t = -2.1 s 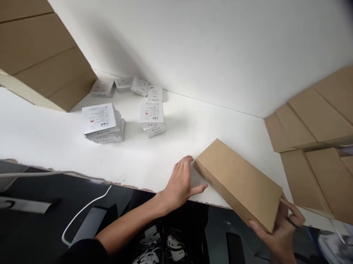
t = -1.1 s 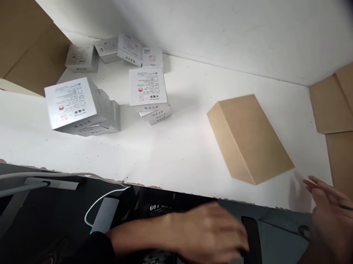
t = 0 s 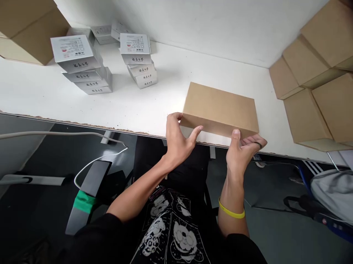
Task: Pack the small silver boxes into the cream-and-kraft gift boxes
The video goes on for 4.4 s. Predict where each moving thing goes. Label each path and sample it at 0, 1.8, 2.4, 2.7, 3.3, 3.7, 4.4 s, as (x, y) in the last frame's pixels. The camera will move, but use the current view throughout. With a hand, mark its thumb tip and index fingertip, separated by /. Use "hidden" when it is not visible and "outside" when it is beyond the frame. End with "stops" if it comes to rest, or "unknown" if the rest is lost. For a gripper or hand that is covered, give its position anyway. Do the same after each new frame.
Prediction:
cream-and-kraft gift box: (220, 110) (208, 100) (209, 92) (208, 93) (207, 94) (212, 93) (209, 94)
small silver box: (135, 46) (217, 77) (192, 105) stops
small silver box: (140, 68) (140, 68) (140, 68) (139, 55) (147, 33) (208, 105) hidden
left hand: (200, 126)/(185, 117) (220, 89)/(231, 76) (194, 56)/(189, 49) (151, 69)/(135, 55) (156, 41)/outside (207, 110)/(211, 104) (213, 125)/(212, 114)
right hand: (234, 130)/(248, 137) (222, 130)/(237, 119) (217, 124)/(224, 116) (212, 124)/(225, 118) (214, 123)/(225, 117) (214, 123)/(225, 117) (216, 125)/(225, 118)

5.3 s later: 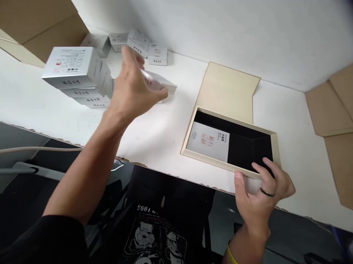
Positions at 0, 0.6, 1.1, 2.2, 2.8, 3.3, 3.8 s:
cream-and-kraft gift box: (232, 143) (241, 148) (234, 149) (238, 139) stops
small silver box: (159, 82) (250, 138) (274, 152) (254, 158) (255, 159) (246, 156) (246, 156)
left hand: (167, 92)/(150, 61) (243, 154)/(279, 121) (273, 173)/(286, 139) (263, 172)/(259, 150) (236, 176)/(236, 155) (210, 171)/(235, 147) (212, 169)/(241, 136)
right hand: (235, 171)/(250, 166) (236, 170)/(251, 164) (234, 172)/(270, 168) (236, 179)/(280, 185) (235, 177)/(274, 182) (235, 176)/(268, 180) (236, 175)/(268, 179)

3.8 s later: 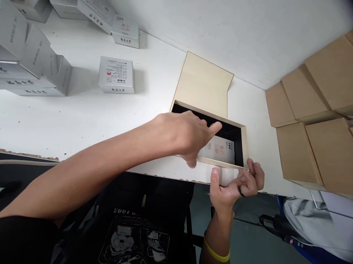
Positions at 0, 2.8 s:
left hand: (190, 166)/(216, 131) (214, 175)/(234, 136)

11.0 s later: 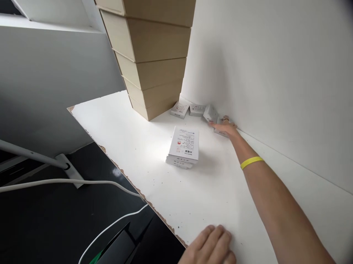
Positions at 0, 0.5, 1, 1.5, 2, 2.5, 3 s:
small silver box: hidden hidden hidden (247, 180) (214, 179) (222, 165) (221, 174)
small silver box: (211, 114) (207, 114) (223, 135) (252, 174) (232, 187) (252, 190) (243, 181)

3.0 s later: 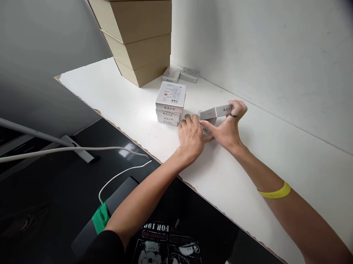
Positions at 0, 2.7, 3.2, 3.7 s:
small silver box: (172, 75) (172, 75) (170, 77) (220, 83)
left hand: (207, 136)/(198, 122) (180, 218)/(182, 204) unknown
right hand: (204, 121)/(230, 105) (209, 92)/(201, 90) (170, 89)/(174, 65) (218, 108)/(225, 65)

